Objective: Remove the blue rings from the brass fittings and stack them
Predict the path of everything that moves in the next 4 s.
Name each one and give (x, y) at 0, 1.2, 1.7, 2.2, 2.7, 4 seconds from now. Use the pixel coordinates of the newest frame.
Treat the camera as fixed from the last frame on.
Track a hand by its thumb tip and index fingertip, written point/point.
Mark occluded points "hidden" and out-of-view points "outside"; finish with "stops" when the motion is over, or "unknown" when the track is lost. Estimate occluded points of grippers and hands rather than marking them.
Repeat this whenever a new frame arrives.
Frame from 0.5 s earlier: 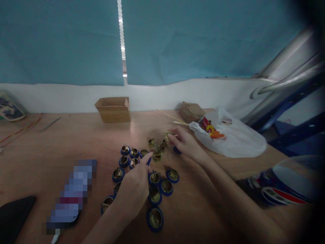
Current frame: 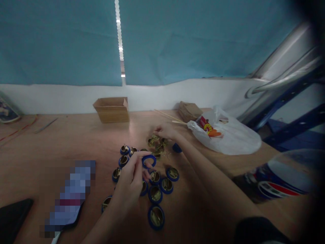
blue plastic ring: (149, 161) (151, 168) (181, 144) (182, 144) (182, 147) (183, 144)
left hand: (145, 159)/(152, 155) (151, 160)/(149, 156) (146, 164)/(151, 163) (150, 168)/(154, 166) (153, 170)/(155, 175) (152, 165)/(149, 152)
right hand: (153, 134)/(153, 131) (154, 169)/(147, 157) (179, 144)/(176, 139) (178, 145)/(177, 141) (175, 145)/(171, 146) (157, 160)/(155, 164)

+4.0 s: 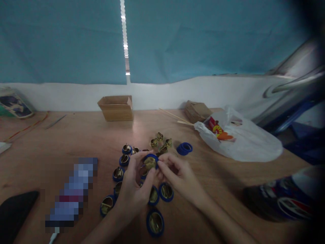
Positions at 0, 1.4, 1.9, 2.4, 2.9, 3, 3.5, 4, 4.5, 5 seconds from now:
brass fitting: (150, 163) (154, 170) (153, 167) (154, 162) (153, 160) (154, 161) (153, 159) (161, 156) (161, 158) (156, 163)
blue plastic ring: (150, 161) (153, 164) (155, 163) (154, 161) (153, 162) (154, 162) (153, 165) (161, 170) (153, 170) (151, 166)
left hand: (152, 168)/(150, 154) (158, 175)/(160, 159) (153, 170)/(157, 157) (146, 167)/(148, 160) (150, 168)/(146, 161) (151, 169)/(147, 162) (148, 166)/(147, 163) (156, 173)/(156, 178) (153, 160)/(152, 164) (155, 161)/(157, 168)
right hand: (158, 162)/(156, 166) (163, 166)/(160, 166) (162, 167)/(159, 165) (159, 168)/(155, 164) (160, 167)/(159, 157) (160, 166)/(160, 158) (161, 163)/(162, 160) (167, 151)/(166, 158) (168, 162)/(165, 164) (163, 165)/(160, 160)

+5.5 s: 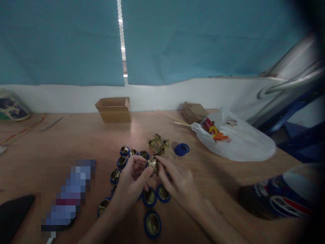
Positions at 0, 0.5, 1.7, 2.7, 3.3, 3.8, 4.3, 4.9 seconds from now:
brass fitting: (153, 165) (149, 162) (149, 161) (150, 163) (153, 166) (153, 168) (163, 155) (154, 169)
blue plastic ring: (147, 164) hidden hidden hidden hidden (146, 170) (147, 174) (148, 166)
left hand: (151, 166)/(147, 164) (150, 165)/(153, 157) (147, 163)/(148, 157) (149, 165)/(149, 158) (151, 168)/(151, 162) (153, 173)/(149, 162) (142, 168)/(148, 161) (145, 171)/(148, 160)
right hand: (160, 168)/(153, 158) (158, 167)/(153, 168) (172, 151)/(168, 156) (174, 157)/(171, 160) (174, 154)/(171, 161) (159, 160)/(157, 162) (165, 152)/(167, 162) (161, 155)/(162, 161)

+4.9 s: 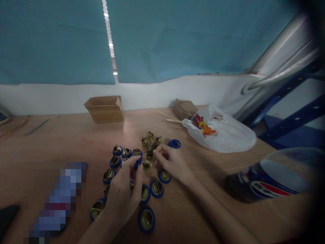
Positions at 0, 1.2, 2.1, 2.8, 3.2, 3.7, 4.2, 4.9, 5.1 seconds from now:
blue plastic ring: (138, 163) (175, 142) stops
brass fitting: (165, 176) (165, 176) (165, 176) (161, 171) (151, 169) (143, 163) (143, 165) (144, 167) (143, 168)
blue plastic ring: (165, 177) (165, 177) (165, 177) (161, 173) (147, 168) (141, 161) (141, 162) (142, 164) (142, 165)
left hand: (138, 169)/(140, 157) (140, 170)/(145, 169) (140, 170)/(146, 170) (143, 171)/(148, 168) (151, 174)/(153, 162) (144, 169)/(144, 154) (141, 169)/(144, 154) (140, 171)/(145, 157) (138, 170)/(145, 157)
right hand: (153, 151)/(154, 157) (181, 137)/(182, 145) (177, 140)/(183, 152) (162, 167)/(170, 170) (150, 168)/(153, 169) (148, 164)/(145, 159) (150, 165)/(146, 159) (151, 166)/(145, 163) (152, 169)/(148, 174)

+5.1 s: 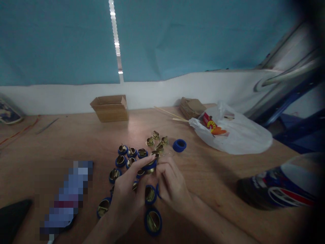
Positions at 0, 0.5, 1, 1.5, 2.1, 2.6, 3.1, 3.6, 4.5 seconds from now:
brass fitting: (150, 169) (152, 168) (147, 161) (150, 162) (150, 162) (150, 159) (155, 160) (156, 160) (153, 167)
blue plastic ring: (149, 166) (152, 169) (148, 164) (150, 163) (151, 166) (149, 165) (148, 166) (146, 175) (146, 184)
left hand: (145, 170)/(152, 158) (145, 171)/(154, 165) (142, 166)/(141, 163) (147, 171)/(144, 165) (143, 167)/(142, 164) (146, 169)/(144, 165) (147, 165)/(143, 168) (150, 167)/(151, 163) (158, 171)/(154, 162)
right hand: (159, 171)/(155, 176) (159, 167)/(154, 166) (153, 167)/(151, 157) (156, 167)/(154, 161) (158, 168)/(155, 165) (155, 164)/(154, 155) (155, 164)/(160, 166) (153, 166)/(167, 168) (156, 171)/(166, 180)

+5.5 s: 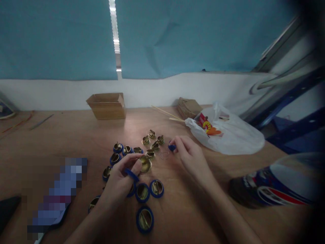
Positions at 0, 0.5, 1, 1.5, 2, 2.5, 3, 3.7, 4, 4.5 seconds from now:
brass fitting: (145, 164) (145, 164) (144, 164) (144, 164) (140, 163) (146, 165) (164, 139) hidden hidden hidden
blue plastic ring: (132, 176) (132, 175) (133, 175) (134, 175) (140, 182) (141, 186) (136, 177) (141, 189) (141, 165) (145, 165)
left hand: (143, 158)/(145, 156) (144, 159)/(145, 157) (143, 158)/(144, 156) (145, 161)/(143, 156) (144, 168)/(140, 154) (136, 179)/(143, 155) (139, 168)/(144, 164) (148, 192)/(151, 176) (141, 163)/(138, 157) (141, 160)/(137, 154)
right hand: (175, 137)/(171, 145) (166, 151)/(161, 152) (165, 152)/(162, 157) (162, 150)/(160, 155) (147, 162)/(150, 162) (139, 177)/(144, 162) (157, 142)/(159, 138) (135, 142)/(134, 138) (148, 142)/(145, 145) (142, 172)/(142, 155)

